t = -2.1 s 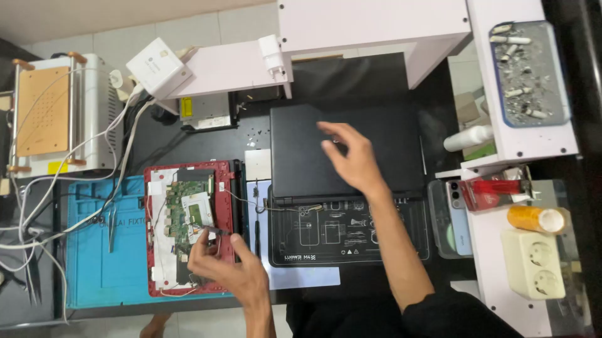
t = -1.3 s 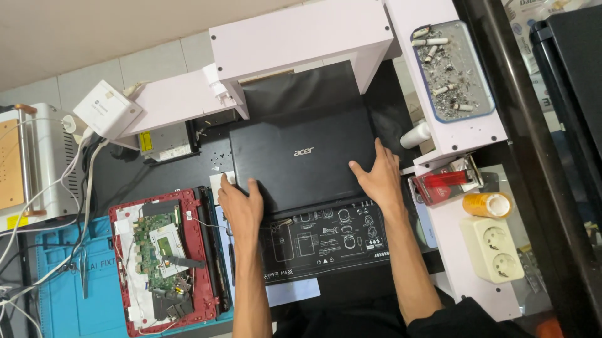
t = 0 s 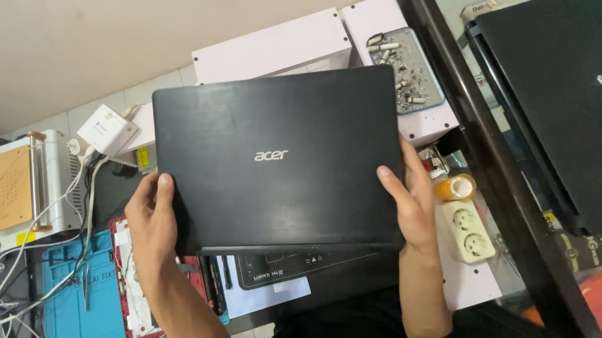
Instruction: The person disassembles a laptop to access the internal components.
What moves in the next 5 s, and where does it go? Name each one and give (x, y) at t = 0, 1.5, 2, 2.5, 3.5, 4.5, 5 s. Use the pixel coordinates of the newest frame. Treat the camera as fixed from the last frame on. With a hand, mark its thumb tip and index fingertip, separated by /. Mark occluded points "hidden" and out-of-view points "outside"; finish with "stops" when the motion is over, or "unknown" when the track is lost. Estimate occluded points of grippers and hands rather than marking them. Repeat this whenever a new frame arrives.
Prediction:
black Acer laptop: (277, 161) (588, 104) (588, 101) (586, 101) (572, 105) (521, 92) (521, 92)
left hand: (165, 177)/(169, 168) outside outside (493, 4)/outside (489, 9)/(481, 2) (203, 153)/(205, 143) (138, 307)/(110, 311)
right hand: (376, 170)/(381, 131) outside outside outside outside (402, 159)/(424, 129) (191, 213)/(189, 200)

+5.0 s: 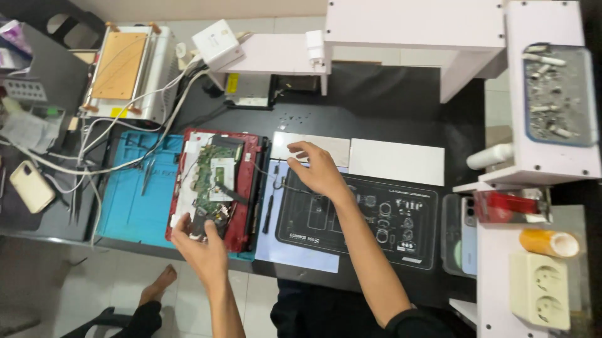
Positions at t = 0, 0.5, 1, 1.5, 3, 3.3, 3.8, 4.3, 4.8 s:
red laptop lid cover with silver foil: (214, 190) (206, 189) (206, 191) (199, 191) (371, 165) stops
green motherboard with metal bracket and cables: (217, 177) (211, 177) (213, 179) (207, 178) (380, 170) (381, 174) (380, 174) (382, 175) (385, 175)
black laptop screen and chassis assembly: (259, 195) (253, 206) (257, 210) (245, 214) (360, 215) stops
small black speaker module: (228, 142) (218, 139) (221, 141) (221, 140) (428, 177) (426, 178) stops
left hand: (209, 222)/(186, 214) (206, 245)/(190, 244) (187, 245)/(194, 242) (173, 239)/(173, 234) (324, 160)/(310, 151) (324, 161)/(311, 150) (325, 160)/(312, 154) (345, 163)/(309, 132) (351, 196)/(356, 145)
right hand: (289, 161)/(289, 148) (223, 145)/(232, 130) (222, 151)/(234, 131) (218, 150)/(231, 130) (417, 181)/(438, 173) (415, 183)/(438, 176) (416, 187)/(437, 179) (416, 189)/(437, 178) (412, 199)/(447, 173)

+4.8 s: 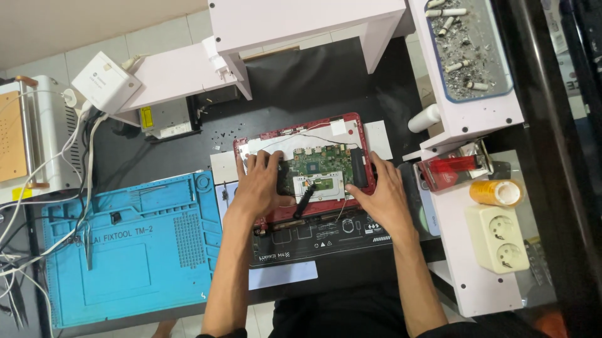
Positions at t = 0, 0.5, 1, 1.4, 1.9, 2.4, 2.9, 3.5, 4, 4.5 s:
green motherboard with metal bracket and cables: (318, 173) (322, 171) (318, 172) (316, 178) (318, 177) (318, 177) (319, 179) (315, 186) (319, 187) (331, 167)
small black speaker module: (358, 166) (361, 166) (358, 156) (357, 161) (359, 163) (360, 169) (361, 169) (358, 164) (366, 168) (380, 153)
left hand: (291, 206)/(278, 153) (295, 200)/(280, 158) (271, 177)/(266, 156) (249, 192)/(243, 189) (265, 198)/(247, 189) (270, 196)/(248, 189) (244, 192)/(251, 195) (240, 194)/(254, 187) (232, 204)/(237, 194) (259, 202)/(262, 193)
right hand: (349, 188)/(374, 151) (340, 201)/(363, 153) (339, 202)/(350, 158) (340, 191)/(349, 182) (340, 183)/(355, 178) (341, 186)/(367, 153) (340, 185)/(367, 151) (355, 173)/(360, 155) (360, 177)/(365, 159) (378, 161)/(385, 145)

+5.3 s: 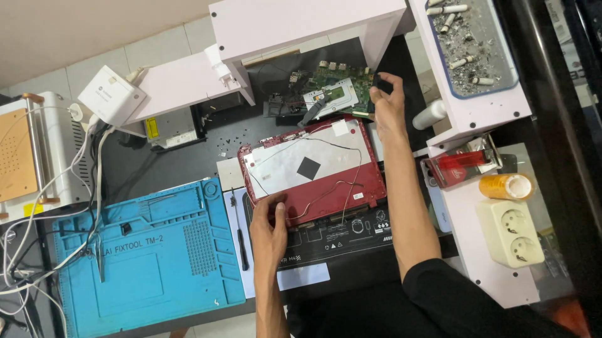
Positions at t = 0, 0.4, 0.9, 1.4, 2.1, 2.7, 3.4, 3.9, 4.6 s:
green motherboard with metal bracket and cables: (331, 93) (322, 86) (319, 83) (315, 76) stops
small black speaker module: (382, 84) (369, 73) (363, 73) (359, 77) (364, 87) (378, 75) (381, 79) hidden hidden
left hand: (280, 203)/(280, 194) (280, 203)/(280, 194) (279, 203)/(279, 194) (279, 204)/(279, 195) (279, 205)/(278, 196) (279, 206)/(278, 198) (279, 207)/(278, 198) (278, 208)/(277, 199) (258, 213)/(248, 204)
right hand: (373, 87)/(380, 75) (359, 79)/(367, 64) (354, 82)/(361, 63) (355, 97)/(362, 64) (355, 89)/(357, 78) (370, 67)/(375, 60) (371, 67)/(375, 64) (365, 96)/(371, 92) (363, 148)/(371, 141)

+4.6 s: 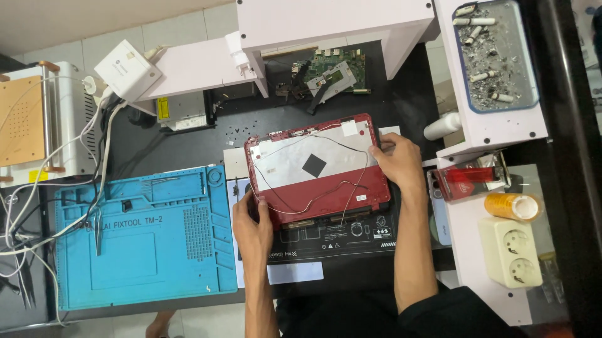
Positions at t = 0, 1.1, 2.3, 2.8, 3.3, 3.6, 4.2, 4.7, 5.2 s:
red laptop lid cover with silver foil: (316, 170) (287, 173) (164, 221) (162, 221) (163, 222) (166, 218) (166, 219) (164, 217) (160, 217)
black laptop screen and chassis assembly: (325, 219) (300, 235) (181, 232) (167, 229) (157, 230) stops
left hand: (262, 201)/(252, 191) (232, 219)/(226, 209) (187, 280)/(183, 273) (179, 289)/(177, 284) (179, 286)/(181, 284) (171, 284)/(173, 280) (174, 288)/(165, 286) (162, 298)/(160, 288) (157, 298)/(157, 287)
right hand: (372, 148)/(379, 142) (337, 149)/(348, 130) (155, 163)/(144, 157) (151, 162)/(150, 157) (150, 164)/(150, 158) (155, 159)/(157, 156) stops

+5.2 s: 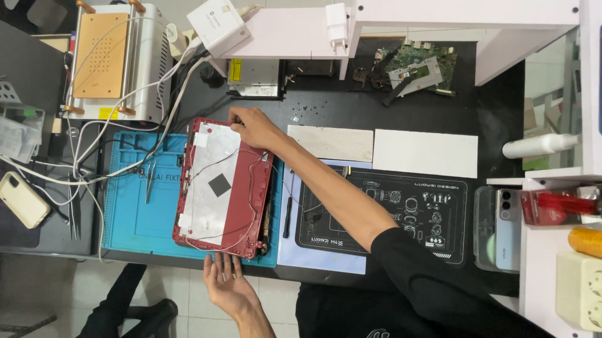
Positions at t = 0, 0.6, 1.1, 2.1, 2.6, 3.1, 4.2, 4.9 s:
red laptop lid cover with silver foil: (225, 188) (228, 191) (213, 179) (387, 170) (379, 194) (369, 220) (362, 217) (364, 219)
white rectangular tile: (425, 153) (425, 153) (425, 153) (425, 153) (425, 153) (425, 153) (415, 155) (407, 159)
left hand: (210, 267)/(207, 255) (219, 257)/(214, 248) (212, 258)/(189, 249) (334, 184)/(316, 165) (320, 202)/(305, 185) (304, 211)/(298, 207) (305, 204)/(300, 202) (305, 205)/(300, 203)
right hand: (232, 126)/(234, 123) (234, 130)/(236, 126) (233, 114)/(232, 106) (445, 184)/(455, 167) (443, 212)/(448, 198) (437, 223)/(444, 213) (386, 155)/(397, 134) (424, 161)/(455, 138)

